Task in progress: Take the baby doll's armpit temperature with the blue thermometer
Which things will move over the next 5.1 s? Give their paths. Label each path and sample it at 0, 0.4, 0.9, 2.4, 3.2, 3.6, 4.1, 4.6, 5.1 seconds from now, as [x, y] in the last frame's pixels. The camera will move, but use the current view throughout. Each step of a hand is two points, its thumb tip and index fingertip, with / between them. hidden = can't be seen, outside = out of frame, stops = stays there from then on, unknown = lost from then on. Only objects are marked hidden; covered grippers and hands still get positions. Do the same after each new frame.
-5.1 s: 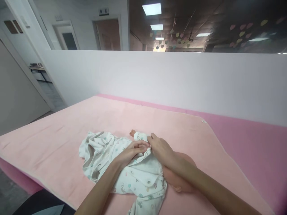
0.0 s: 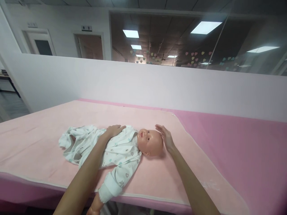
blue-tipped thermometer: hidden hidden hidden hidden hidden hidden [135, 120] [131, 123] [128, 124]
left hand: [125, 126]/[122, 131] [126, 126]/[122, 130] [125, 126]/[122, 130] [126, 132]/[131, 123] [127, 124]/[128, 124] [126, 124]/[129, 124] [129, 134]/[131, 135] [121, 126]/[126, 132] [119, 122]/[126, 128]
right hand: [163, 125]/[157, 125] [155, 128]/[150, 130] [156, 129]/[151, 130] [130, 136]/[131, 140] [132, 130]/[130, 133] [138, 129]/[136, 132] [149, 114]/[149, 123] [144, 117]/[143, 125] [142, 124]/[143, 132]

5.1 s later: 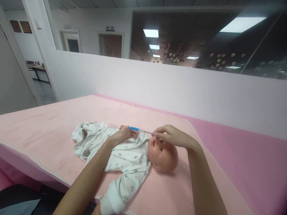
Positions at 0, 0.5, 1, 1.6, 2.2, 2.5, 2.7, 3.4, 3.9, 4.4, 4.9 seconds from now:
blue-tipped thermometer: [141, 131] [139, 132] [141, 130] [142, 130] [170, 196] [156, 190] [153, 181] hidden hidden hidden hidden
left hand: [131, 125]/[137, 133] [129, 124]/[136, 133] [131, 123]/[138, 132] [132, 124]/[139, 132] [140, 145]/[142, 144] [139, 147]/[142, 147] [140, 146]/[142, 146] [140, 146]/[141, 146] [139, 142]/[141, 142] [139, 145]/[141, 147] [138, 153]/[143, 149]
right hand: [157, 134]/[157, 143] [156, 136]/[154, 137] [159, 137]/[155, 136] [157, 134]/[155, 134] [180, 202]/[180, 204] [164, 202]/[163, 199] [160, 193]/[157, 196] [146, 168]/[147, 168] [138, 150]/[135, 150] [140, 149]/[137, 154] [141, 148]/[138, 156]

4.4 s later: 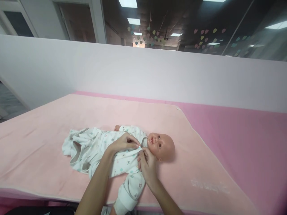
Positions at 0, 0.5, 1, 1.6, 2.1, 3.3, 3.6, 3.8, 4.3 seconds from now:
left hand: [140, 146]/[141, 146] [140, 154]/[143, 147] [137, 146]/[139, 148] [137, 146]/[139, 147] [137, 145]/[141, 142] [121, 159]/[124, 156] [127, 154]/[130, 149] [127, 154]/[129, 151] [123, 155]/[126, 153]
right hand: [141, 149]/[138, 154] [141, 148]/[140, 156] [142, 148]/[140, 156] [139, 151]/[138, 150] [139, 149]/[139, 150] [127, 154]/[125, 155] [131, 151]/[130, 154] [130, 152]/[130, 154] [129, 152]/[128, 152]

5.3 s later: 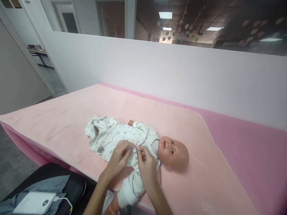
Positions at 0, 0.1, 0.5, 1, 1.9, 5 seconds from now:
left hand: [133, 147]/[137, 147] [134, 147]/[137, 145] [135, 144]/[138, 141] [121, 150]/[124, 145] [120, 147]/[123, 148] unknown
right hand: [139, 149]/[137, 148] [140, 149]/[138, 147] [137, 150]/[138, 146] [127, 148]/[125, 146] [129, 145]/[129, 145] outside/[183, 206]

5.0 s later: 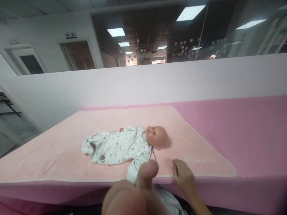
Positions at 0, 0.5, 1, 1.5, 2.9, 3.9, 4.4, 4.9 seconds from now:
blue-tipped thermometer: [154, 155] [154, 155] [154, 155] [154, 155] [149, 112] [156, 153] stops
right hand: [176, 163]/[171, 162] [175, 164]/[171, 162] [175, 165]/[172, 162] [157, 157]/[156, 158] [153, 108]/[163, 109] [161, 152]/[165, 163] unknown

